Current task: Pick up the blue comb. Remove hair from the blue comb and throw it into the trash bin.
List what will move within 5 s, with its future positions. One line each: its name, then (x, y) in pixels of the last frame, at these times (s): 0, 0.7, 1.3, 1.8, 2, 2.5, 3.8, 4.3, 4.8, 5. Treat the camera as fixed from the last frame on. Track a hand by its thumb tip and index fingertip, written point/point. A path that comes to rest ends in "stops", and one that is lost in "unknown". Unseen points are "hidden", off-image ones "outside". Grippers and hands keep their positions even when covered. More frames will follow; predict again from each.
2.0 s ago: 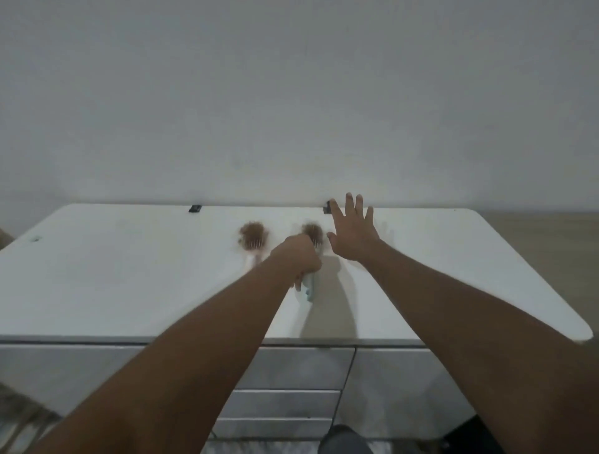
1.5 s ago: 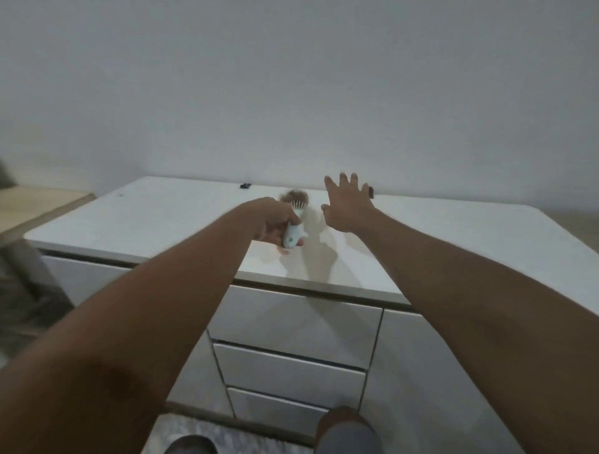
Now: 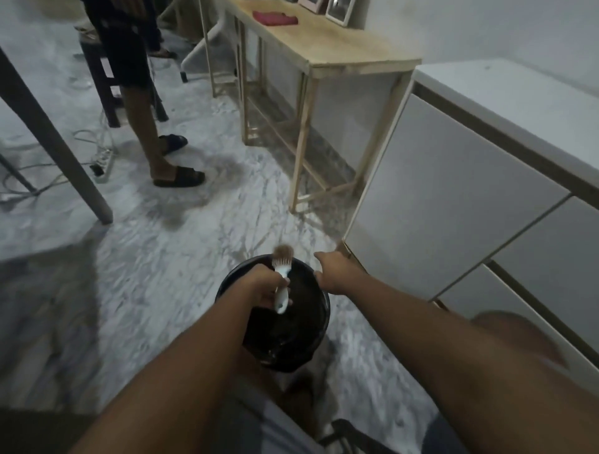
light blue hairbrush: (282, 278) (281, 295) (268, 304) (262, 303) (257, 300) (262, 301) (271, 304) (270, 301) (272, 304) (263, 305)
left hand: (287, 282)/(285, 286) (284, 306)/(290, 306) (272, 314)/(276, 311) (263, 314)/(268, 311) (257, 311)/(264, 307) (261, 312)/(268, 308) (271, 314)/(277, 308) (270, 311)/(276, 304) (272, 316)/(278, 309) (263, 316)/(271, 309)
right hand: (314, 272)/(319, 255) (287, 280)/(283, 271) (284, 284)/(282, 289) (314, 269)/(309, 272) (291, 297)/(295, 286) (282, 271)/(280, 270) (281, 265)/(279, 266) (296, 268)/(297, 262) (282, 262)/(282, 266) (296, 240)/(297, 247)

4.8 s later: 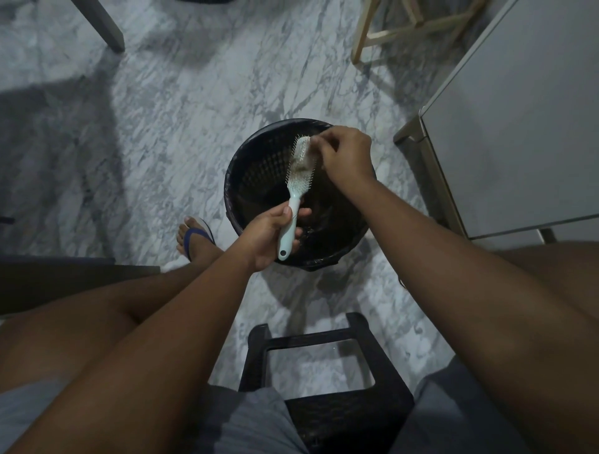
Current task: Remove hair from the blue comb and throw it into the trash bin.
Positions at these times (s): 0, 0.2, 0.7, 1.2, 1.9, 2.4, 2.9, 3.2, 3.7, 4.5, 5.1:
light blue hairbrush: (295, 195) (281, 194) (282, 190) (281, 186) (286, 183) (282, 187) (278, 194) (275, 190) (288, 189) (293, 188) (289, 193)
left hand: (292, 211)/(303, 202) (281, 208)/(293, 201) (279, 207)/(291, 197) (280, 205)/(291, 195) (286, 199)/(297, 192) (279, 204)/(292, 196) (277, 209)/(287, 203) (274, 206)/(284, 199) (285, 203)/(297, 197) (288, 206)/(302, 199) (288, 207)/(298, 201)
right hand: (317, 136)/(317, 142) (346, 99)/(346, 112) (307, 196)/(321, 139) (346, 137)/(333, 152) (370, 127)/(350, 134) (298, 160)/(308, 143) (327, 89)/(316, 107) (327, 141)/(326, 154) (290, 157)/(303, 177) (304, 168)/(315, 128) (297, 142)/(317, 133)

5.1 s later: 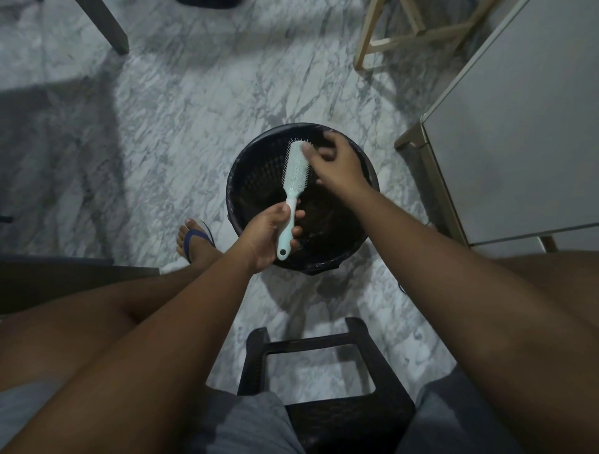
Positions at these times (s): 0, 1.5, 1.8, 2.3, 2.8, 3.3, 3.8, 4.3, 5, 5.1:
right hand: (301, 145)/(320, 137) (309, 165)/(309, 171) (319, 165)/(319, 161) (310, 176)/(319, 140) (294, 141)/(314, 139) (315, 130)/(318, 153) (299, 184)/(305, 164) (308, 144)/(316, 135) (303, 172)/(307, 168) (308, 169)/(306, 172)

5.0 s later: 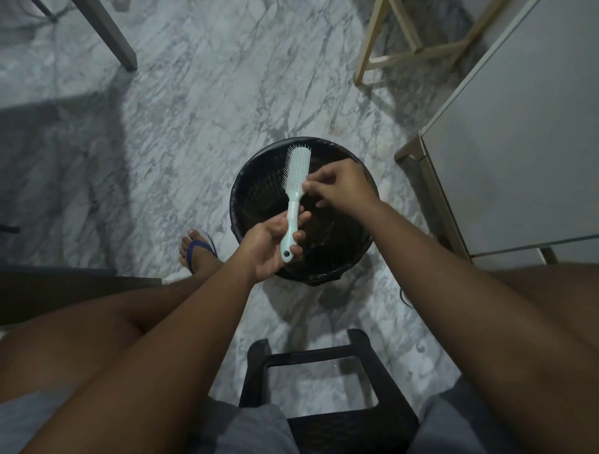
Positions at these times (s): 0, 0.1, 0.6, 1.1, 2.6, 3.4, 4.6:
right hand: (306, 185)/(309, 181) (310, 182)/(308, 185) (302, 174)/(317, 155) (303, 183)/(313, 169) (301, 166)/(320, 150) (327, 169)/(324, 172) (310, 172)/(319, 157)

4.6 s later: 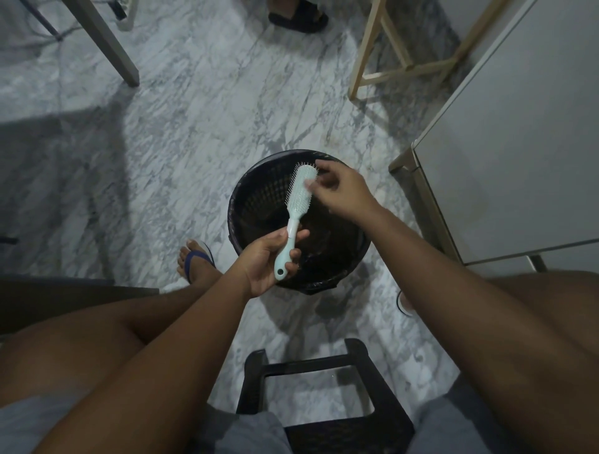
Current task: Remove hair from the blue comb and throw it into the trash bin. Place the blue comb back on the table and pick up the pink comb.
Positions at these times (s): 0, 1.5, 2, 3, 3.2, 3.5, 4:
light blue hairbrush: (295, 217) (294, 214) (308, 218) (295, 227) (295, 226) (311, 182) hidden
left hand: (290, 237)/(303, 228) (289, 235)/(304, 226) (298, 234)/(317, 228) (294, 238)/(305, 239) (294, 243)/(303, 242) (308, 202)/(313, 205) unknown
right hand: (306, 182)/(314, 168) (307, 192)/(310, 177) (310, 153)/(312, 171) (316, 223)/(318, 193) (315, 227)/(320, 192) (344, 188)/(357, 140) unknown

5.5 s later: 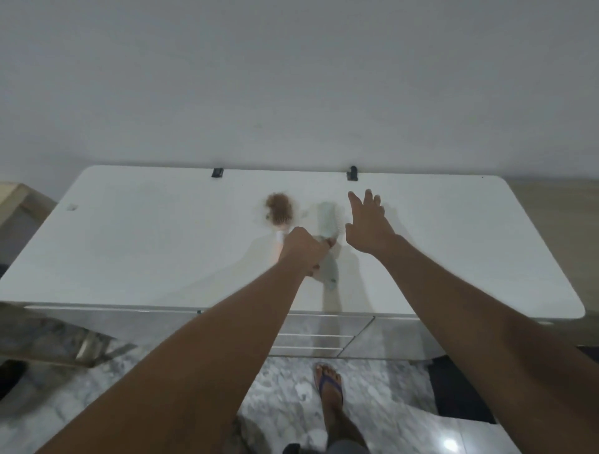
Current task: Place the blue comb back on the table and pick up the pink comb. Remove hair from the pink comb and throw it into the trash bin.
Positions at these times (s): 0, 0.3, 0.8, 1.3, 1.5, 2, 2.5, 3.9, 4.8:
light blue hairbrush: (329, 240) (328, 262) (328, 262) (328, 262) (328, 262) hidden hidden hidden hidden
pink hairbrush: (280, 227) (280, 227) (284, 231) (258, 233) (202, 242) outside outside outside outside
left hand: (334, 238)/(315, 250) (279, 203)/(266, 211) (287, 252)/(282, 246) (267, 252)/(259, 254) (213, 257)/(200, 262) outside outside outside outside
right hand: (352, 222)/(355, 191) (315, 218)/(316, 187) (309, 231)/(309, 203) (280, 230)/(280, 199) (234, 241)/(229, 209) outside outside outside outside

